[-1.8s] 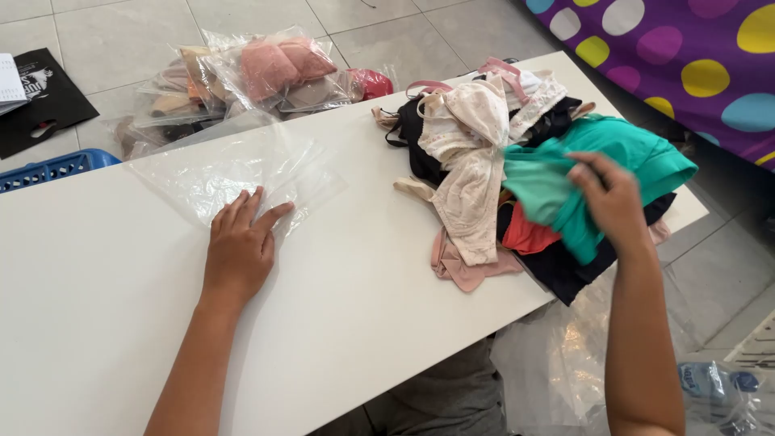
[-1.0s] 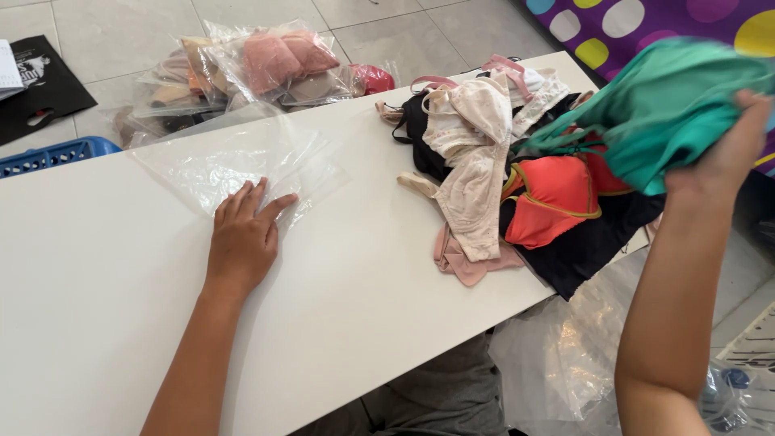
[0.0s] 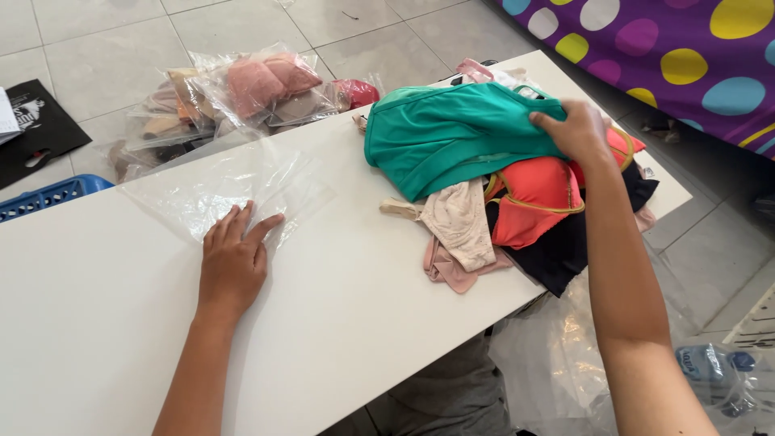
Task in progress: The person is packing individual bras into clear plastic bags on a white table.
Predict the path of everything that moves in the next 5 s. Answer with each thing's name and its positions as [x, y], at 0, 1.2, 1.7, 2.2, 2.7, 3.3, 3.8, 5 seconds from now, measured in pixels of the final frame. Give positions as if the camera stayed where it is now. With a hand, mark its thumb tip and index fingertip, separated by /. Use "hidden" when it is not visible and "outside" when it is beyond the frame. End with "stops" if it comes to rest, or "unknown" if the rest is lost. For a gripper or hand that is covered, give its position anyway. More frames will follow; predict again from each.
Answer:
coral bra with olive trim: [552, 190] [613, 140] [388, 260] [338, 231] [377, 245] [355, 251] [333, 219] [291, 207]
clear plastic zip bag: [232, 191] [232, 191] [232, 191] [232, 191] [238, 198] [250, 180] [261, 175] [254, 177]
left hand: [256, 245]/[279, 219] [246, 244]/[279, 232] [331, 294]/[319, 218] [299, 228]/[286, 213] [252, 240]/[250, 229] [245, 236]/[235, 190] [286, 238]/[309, 208] [276, 244]/[278, 196]
right hand: [530, 112]/[556, 127] [717, 57]/[711, 29] [357, 225]/[350, 178] [314, 250]/[311, 213] [351, 213]/[361, 197] [318, 235]/[319, 220] [295, 179]/[298, 179] [378, 244]/[359, 233]

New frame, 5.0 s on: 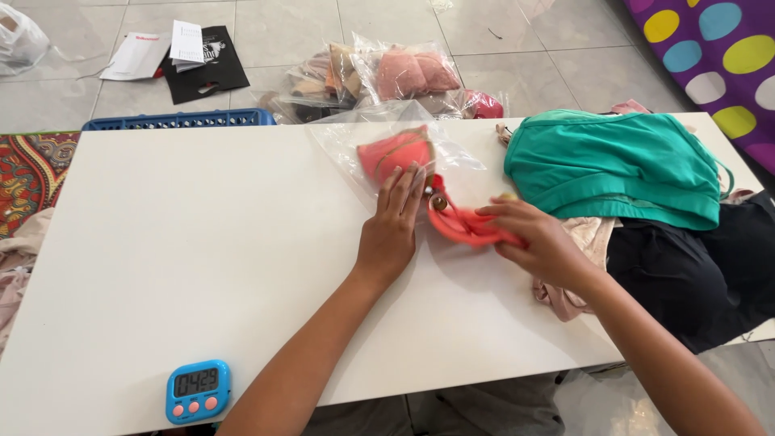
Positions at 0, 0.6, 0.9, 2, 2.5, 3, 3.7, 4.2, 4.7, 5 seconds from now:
coral bra with olive trim: [426, 188] [439, 199] [436, 202] [436, 190] [391, 157] [366, 146] [364, 147] [365, 139] [368, 150] [370, 149]
clear plastic zip bag: [397, 151] [400, 153] [398, 154] [400, 151] [377, 146] [369, 144] [370, 151] [370, 147] [381, 159] [374, 154]
left hand: [401, 216]/[423, 173] [418, 232]/[435, 186] [417, 227]/[426, 183] [425, 239]/[431, 184] [406, 218]/[427, 169] [399, 214]/[421, 169] [399, 217]/[418, 171] [405, 223]/[421, 173] [409, 208]/[428, 187] [415, 211]/[420, 201]
right hand: [497, 247]/[482, 232] [504, 211]/[495, 189] [529, 205]/[507, 208] [470, 227]/[464, 215] [438, 180]/[435, 174] [419, 183]/[418, 167] [426, 208]/[424, 194] [427, 179]/[423, 180] [446, 202]/[447, 215] [433, 187]/[422, 156]

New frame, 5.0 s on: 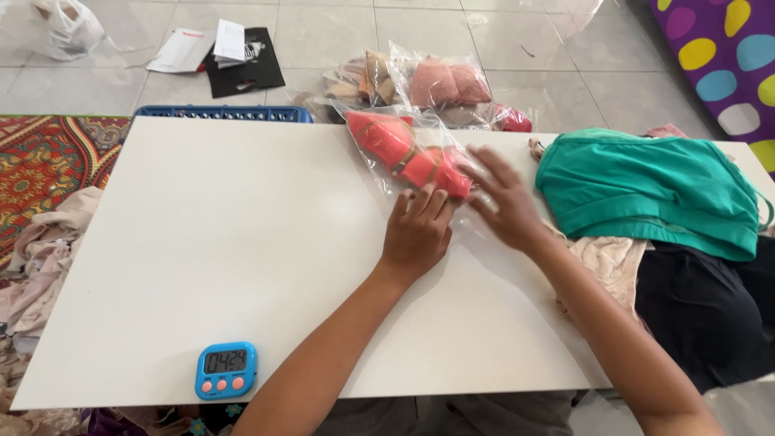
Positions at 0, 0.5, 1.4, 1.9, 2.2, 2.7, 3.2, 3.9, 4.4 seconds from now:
coral bra with olive trim: [407, 154] [410, 154] [444, 177] [434, 184] [433, 178] [437, 182] [429, 141] stops
clear plastic zip bag: [409, 160] [408, 161] [437, 186] [427, 191] [426, 184] [431, 187] [426, 154] [426, 150] [425, 146]
left hand: [444, 218]/[451, 209] [437, 242]/[439, 211] [400, 201]/[400, 169] [435, 216]/[386, 166] [434, 215]/[386, 167] [438, 213]/[385, 165] [437, 221]/[424, 172] [435, 217]/[426, 201] [430, 211]/[425, 200]
right hand: [465, 196]/[458, 165] [455, 233]/[454, 195] [459, 152]/[467, 114] [441, 184]/[446, 151] [415, 173]/[427, 127] [427, 178]/[435, 135] [466, 190]/[451, 170] [466, 188]/[465, 175] [460, 190]/[460, 181]

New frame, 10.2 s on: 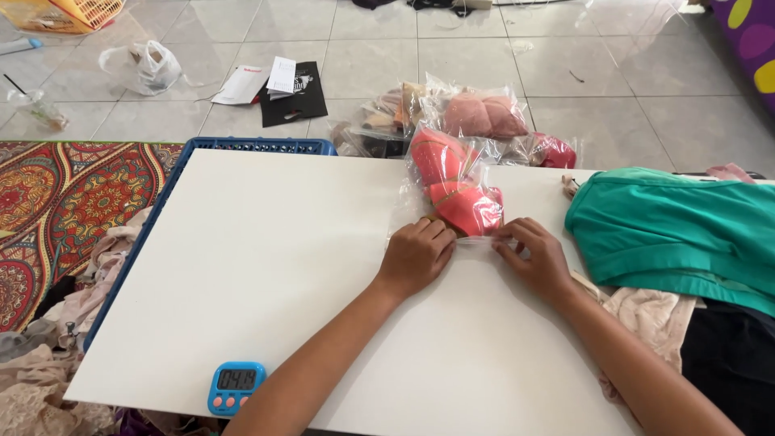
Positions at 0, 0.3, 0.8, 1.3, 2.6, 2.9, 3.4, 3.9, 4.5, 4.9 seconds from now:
coral bra with olive trim: [455, 183] [456, 182] [460, 185] [462, 188] [471, 190] [471, 190] [474, 190] [478, 189] stops
clear plastic zip bag: [451, 189] [453, 188] [457, 191] [458, 192] [468, 193] [469, 194] [472, 194] [475, 194] [481, 193] [484, 193]
left hand: [454, 244]/[449, 241] [467, 239]/[460, 235] [471, 239]/[466, 236] [474, 245]/[465, 244] [481, 255]/[469, 256] [474, 245]/[464, 249] [476, 246]/[464, 249] [479, 248]/[469, 250] stops
right hand: [496, 244]/[495, 239] [499, 241]/[504, 235] [502, 237]/[505, 235] [493, 244]/[494, 243] [488, 253]/[488, 254] [493, 250]/[491, 247] [492, 249]/[490, 249] [489, 251]/[490, 247] stops

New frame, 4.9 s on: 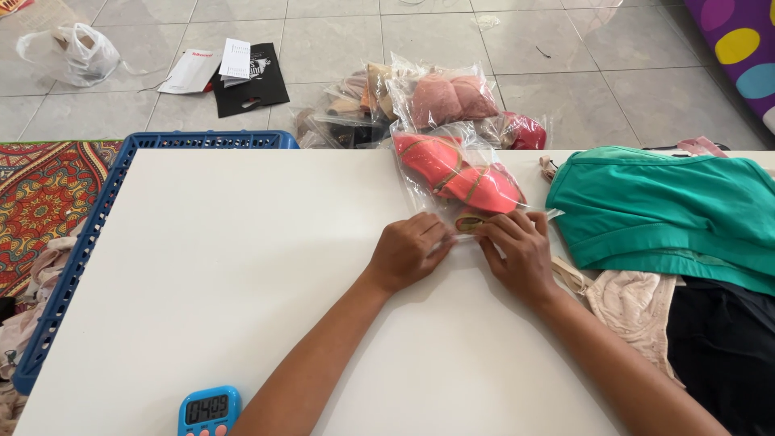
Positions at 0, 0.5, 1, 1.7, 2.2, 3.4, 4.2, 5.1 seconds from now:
coral bra with olive trim: [459, 174] [458, 174] [460, 174] [430, 189] [509, 220] [442, 243] [444, 245] [442, 232]
clear plastic zip bag: [460, 180] [461, 180] [463, 181] [452, 211] [523, 210] [444, 251] [449, 240] [451, 233]
left hand: [458, 241]/[449, 236] [459, 244]/[449, 237] [453, 240]/[445, 241] [476, 265]/[479, 212] [447, 224]/[462, 197] [479, 284]/[480, 221] [469, 245]/[443, 190] [362, 184]/[360, 180]
right hand: [477, 237]/[476, 237] [474, 238]/[473, 239] [474, 235]/[472, 232] [518, 218]/[520, 220] [523, 218]/[522, 199] [465, 242]/[470, 194] [468, 246]/[466, 203] [540, 198]/[540, 194]

